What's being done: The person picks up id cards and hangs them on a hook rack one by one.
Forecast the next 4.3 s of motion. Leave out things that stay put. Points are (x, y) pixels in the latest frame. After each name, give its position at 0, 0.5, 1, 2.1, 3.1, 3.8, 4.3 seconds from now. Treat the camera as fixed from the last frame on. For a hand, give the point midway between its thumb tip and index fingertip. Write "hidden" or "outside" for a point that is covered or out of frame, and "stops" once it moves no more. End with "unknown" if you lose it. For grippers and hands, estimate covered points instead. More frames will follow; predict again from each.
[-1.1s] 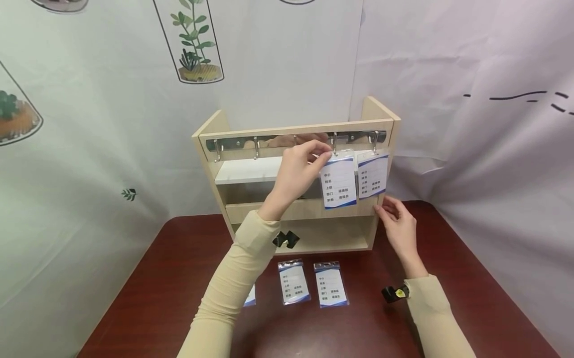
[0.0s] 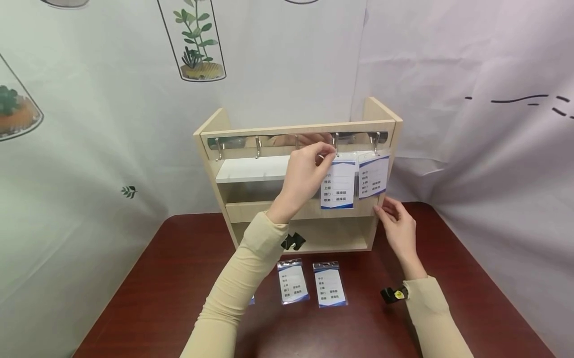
left hand: (332, 152) (331, 152) (330, 153) (292, 180) (235, 233) (228, 251) (224, 258)

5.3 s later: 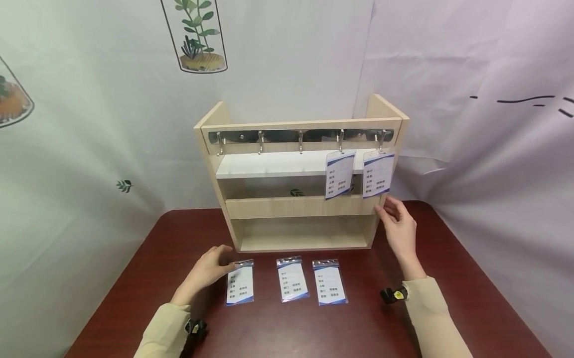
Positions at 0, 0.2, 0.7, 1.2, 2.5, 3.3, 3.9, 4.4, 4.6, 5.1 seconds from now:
white and blue ID card: (239, 282) (239, 282) (240, 285) (240, 286) (249, 274) (263, 254) (272, 237) (278, 227) (281, 223) (286, 210)
left hand: (228, 261) (230, 265) (231, 273) (230, 277) (239, 256) (251, 233) (258, 214) (263, 203) (266, 200) (274, 186)

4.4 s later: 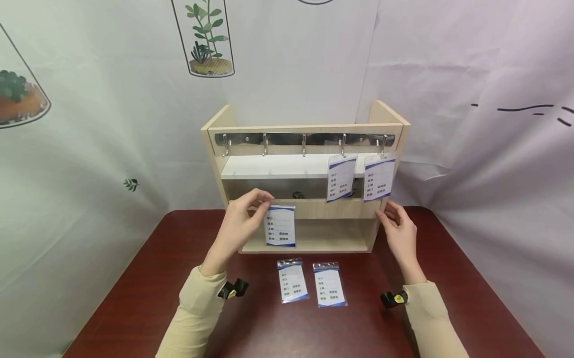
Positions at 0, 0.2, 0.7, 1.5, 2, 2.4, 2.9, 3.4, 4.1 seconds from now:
white and blue ID card: (280, 225) (282, 221) (289, 209) (299, 190) (306, 184) stops
left hand: (266, 203) (268, 200) (277, 186) (283, 165) (289, 154) (291, 151) (291, 151) stops

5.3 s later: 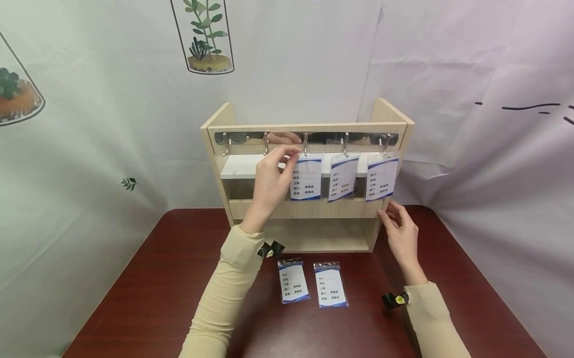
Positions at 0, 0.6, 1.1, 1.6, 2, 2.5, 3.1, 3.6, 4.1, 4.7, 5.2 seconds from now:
left hand: (294, 153) (289, 155) (281, 168) (269, 186) (269, 204) (271, 228) (267, 255) (265, 261) stops

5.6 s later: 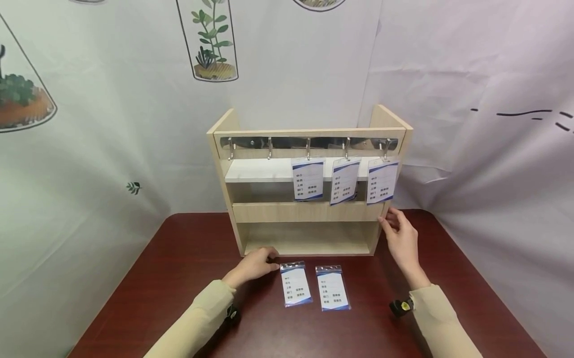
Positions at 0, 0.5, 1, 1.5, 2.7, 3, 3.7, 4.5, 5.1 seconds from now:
white and blue ID card: (295, 284) (295, 284) (296, 285) (296, 285) (302, 294) (296, 291) (291, 279) (288, 258) (284, 238)
left hand: (274, 265) (279, 271) (279, 274) (279, 275) (285, 274) (282, 271) (279, 260) (274, 239) (267, 219)

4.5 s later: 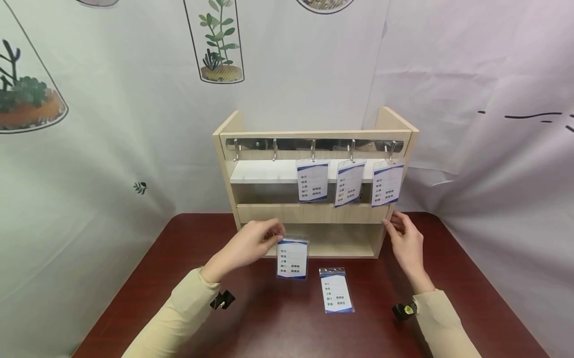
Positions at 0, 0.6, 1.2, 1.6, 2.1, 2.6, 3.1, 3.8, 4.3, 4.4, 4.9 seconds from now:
white and blue ID card: (291, 259) (288, 239) (283, 221) (283, 206) (280, 192) (280, 185) (284, 185) stops
left hand: (278, 240) (271, 220) (265, 203) (261, 189) (256, 172) (255, 164) stops

